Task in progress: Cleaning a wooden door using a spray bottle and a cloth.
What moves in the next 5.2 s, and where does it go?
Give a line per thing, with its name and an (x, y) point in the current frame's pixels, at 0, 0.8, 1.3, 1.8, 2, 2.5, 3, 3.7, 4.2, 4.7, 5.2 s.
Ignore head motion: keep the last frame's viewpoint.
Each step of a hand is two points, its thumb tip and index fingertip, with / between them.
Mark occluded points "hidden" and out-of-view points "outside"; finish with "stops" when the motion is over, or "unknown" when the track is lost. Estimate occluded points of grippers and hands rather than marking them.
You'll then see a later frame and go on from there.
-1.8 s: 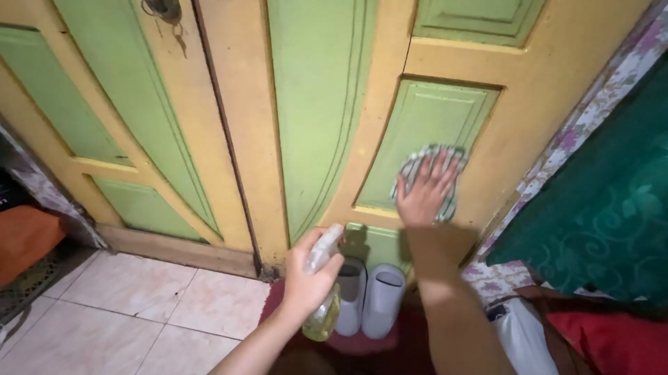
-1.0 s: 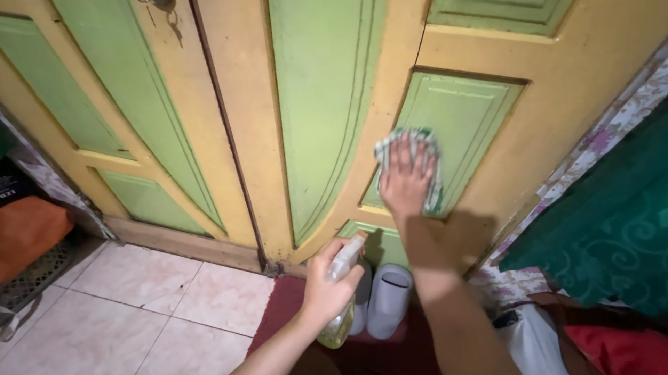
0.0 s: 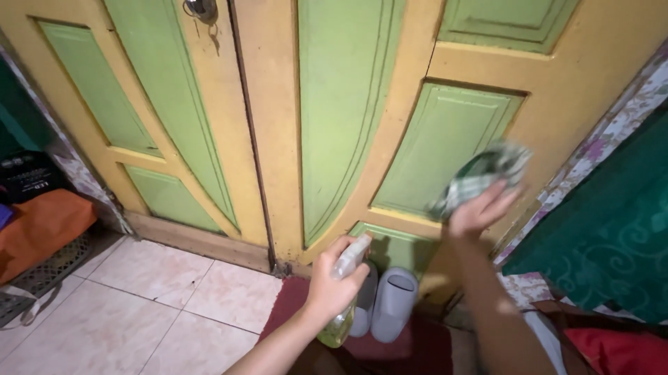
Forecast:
clear spray bottle with yellow liquid: (340, 294) (342, 301) (338, 301) (344, 309) (342, 307) (340, 304) (325, 309) (292, 313) (285, 310) (270, 280) (268, 264)
green and white checked cloth: (482, 179) (427, 164) (418, 187) (452, 128) (466, 146) (390, 219) (418, 230) (384, 139) (354, 159) (339, 144) (344, 217)
left hand: (362, 265)/(366, 245) (361, 272)/(364, 255) (358, 274)/(360, 255) (363, 284)/(366, 267) (362, 281)/(366, 264) (360, 277)/(362, 261) (345, 280)/(346, 260) (310, 283)/(310, 261) (300, 281)/(299, 263) (281, 250)/(279, 228) (277, 232)/(276, 218)
right hand: (497, 183)/(509, 169) (398, 160)/(418, 133) (388, 182)/(417, 161) (415, 130)/(436, 91) (430, 132)/(476, 111) (379, 234)/(370, 210) (416, 228)/(412, 215) (354, 144)/(363, 111) (331, 166)/(332, 138) (320, 150)/(310, 124) (338, 232)/(319, 213)

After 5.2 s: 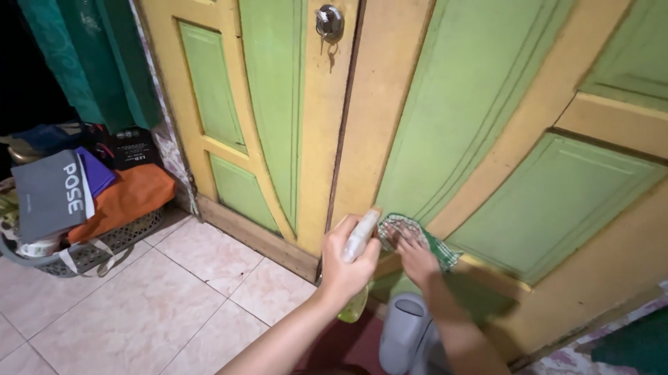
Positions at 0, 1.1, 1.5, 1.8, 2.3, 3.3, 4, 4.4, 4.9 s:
clear spray bottle with yellow liquid: (356, 268) (347, 282) (356, 290) (348, 307) (319, 322) (288, 240) (560, 55) outside outside
green and white checked cloth: (414, 241) (419, 193) (485, 111) (489, 125) (470, 68) outside outside outside outside
left hand: (372, 238)/(372, 225) (365, 246)/(362, 226) (376, 252)/(375, 233) (368, 269)/(364, 248) (340, 280)/(339, 257) (309, 205)/(312, 180) outside outside outside
right hand: (405, 254)/(389, 231) (400, 210)/(390, 179) (444, 125)/(451, 84) (455, 139)/(458, 93) (439, 91)/(435, 39) outside outside (642, 34)/outside outside

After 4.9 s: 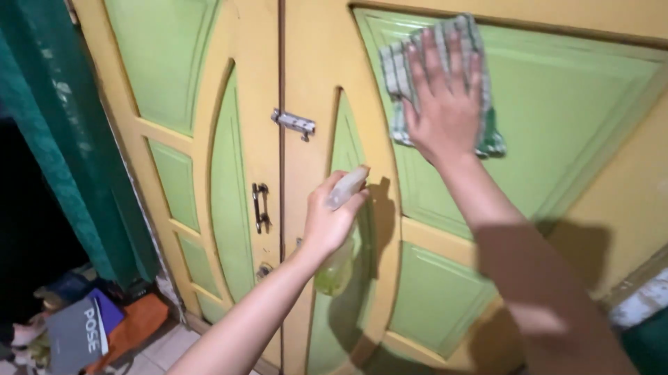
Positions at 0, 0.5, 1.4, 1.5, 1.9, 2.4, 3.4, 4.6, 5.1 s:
clear spray bottle with yellow liquid: (339, 234) (299, 188) (351, 237) (364, 242) (418, 268) (411, 264) (371, 285) (358, 294) (282, 292)
green and white checked cloth: (440, 86) (474, 80) (434, 113) (451, 138) (523, 182) (572, 143) (474, 246) (421, 233) (351, 88)
left hand: (363, 192)/(360, 183) (327, 157)/(323, 141) (376, 208)/(379, 187) (391, 213)/(394, 194) (442, 234)/(451, 213) (433, 248)/(438, 228) (392, 260)/(396, 239) (373, 259)/(371, 241) (298, 257)/(299, 242)
right hand: (400, 100)/(407, 50) (437, 93)/(442, 36) (405, 128)/(407, 82) (419, 152)/(424, 111) (483, 195)/(496, 153) (532, 135)/(577, 103) (455, 254)/(434, 231) (402, 241)/(395, 210) (338, 86)/(324, 49)

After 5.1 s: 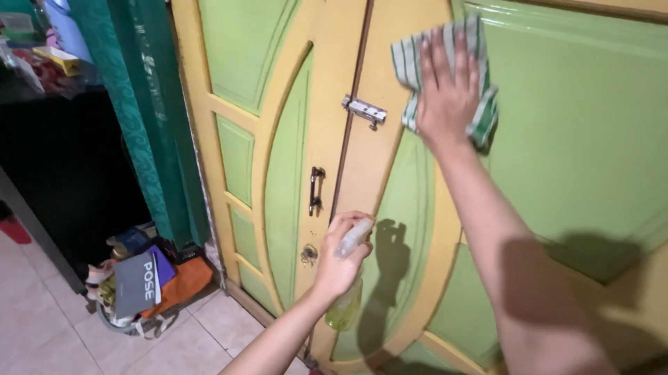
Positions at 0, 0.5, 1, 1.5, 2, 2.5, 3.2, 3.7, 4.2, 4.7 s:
clear spray bottle with yellow liquid: (347, 278) (341, 256) (407, 281) (514, 333) (582, 353) (530, 341) (445, 294) (443, 294) (376, 310) (319, 243)
green and white checked cloth: (447, 83) (453, 92) (469, 217) (594, 299) (636, 342) (625, 310) (523, 190) (553, 246) (515, 107) (435, 55)
left hand: (367, 247)/(369, 233) (359, 230)/(365, 214) (431, 255)/(435, 236) (540, 304)/(542, 283) (607, 315)/(599, 299) (561, 300)/(552, 288) (479, 257)/(470, 250) (470, 254)/(462, 245) (392, 265)/(389, 253) (324, 203)/(328, 196)
right hand: (432, 79)/(427, 40) (432, 96)/(435, 48) (449, 217)/(455, 187) (563, 298)/(558, 270) (604, 337)/(614, 309) (592, 309)/(601, 275) (494, 191)/(490, 157) (525, 252)/(514, 221) (473, 116)/(474, 71) (395, 61)/(397, 10)

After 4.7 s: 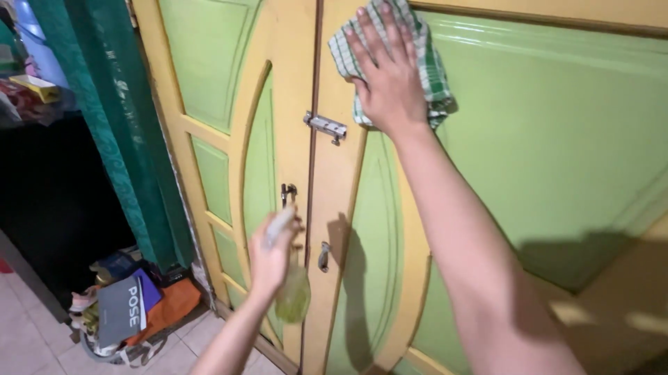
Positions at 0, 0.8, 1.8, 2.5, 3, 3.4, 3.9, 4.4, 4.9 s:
clear spray bottle with yellow liquid: (288, 267) (228, 169) (423, 261) (473, 264) (409, 272) (382, 253) (446, 281) (436, 317) (417, 301)
green and white checked cloth: (392, 68) (410, 105) (661, 224) (578, 234) (512, 80) (457, 121) (516, 263) (554, 285) (571, 286)
left hand: (291, 225)/(297, 217) (236, 131)/(227, 118) (459, 218)/(463, 204) (490, 211)/(489, 201) (436, 221)/(433, 215) (398, 211)/(401, 194) (470, 240)/(468, 228) (460, 271)/(460, 260) (445, 256)/(444, 247)
right hand: (354, 76)/(347, 26) (389, 116)/(371, 75) (601, 234)/(612, 182) (537, 232)/(546, 193) (472, 92)/(467, 36) (424, 133)/(425, 84) (492, 277)/(484, 256) (524, 286)/(511, 254) (542, 292)/(532, 251)

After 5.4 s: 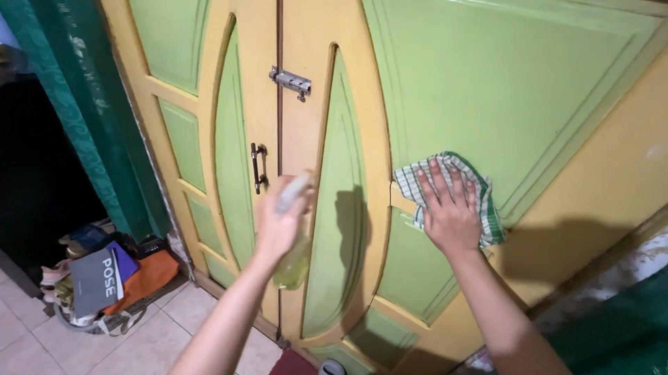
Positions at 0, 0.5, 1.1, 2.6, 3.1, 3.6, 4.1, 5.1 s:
clear spray bottle with yellow liquid: (292, 234) (165, 228) (372, 233) (395, 263) (384, 272) (350, 270) (224, 186) (220, 172)
green and white checked cloth: (451, 198) (425, 180) (481, 189) (526, 119) (445, 99) (431, 197) (344, 172) (279, 87)
left hand: (299, 193)/(304, 183) (155, 182)/(147, 177) (407, 209)/(421, 203) (422, 227)/(433, 214) (404, 233)/(413, 218) (367, 229)/(369, 219) (230, 142)/(225, 141) (231, 129)/(240, 122)
right hand: (429, 205)/(421, 171) (397, 188)/(390, 153) (447, 192)/(460, 157) (468, 133)/(486, 88) (409, 104)/(413, 63) (405, 202)/(402, 173) (322, 180)/(319, 147) (289, 79)/(306, 55)

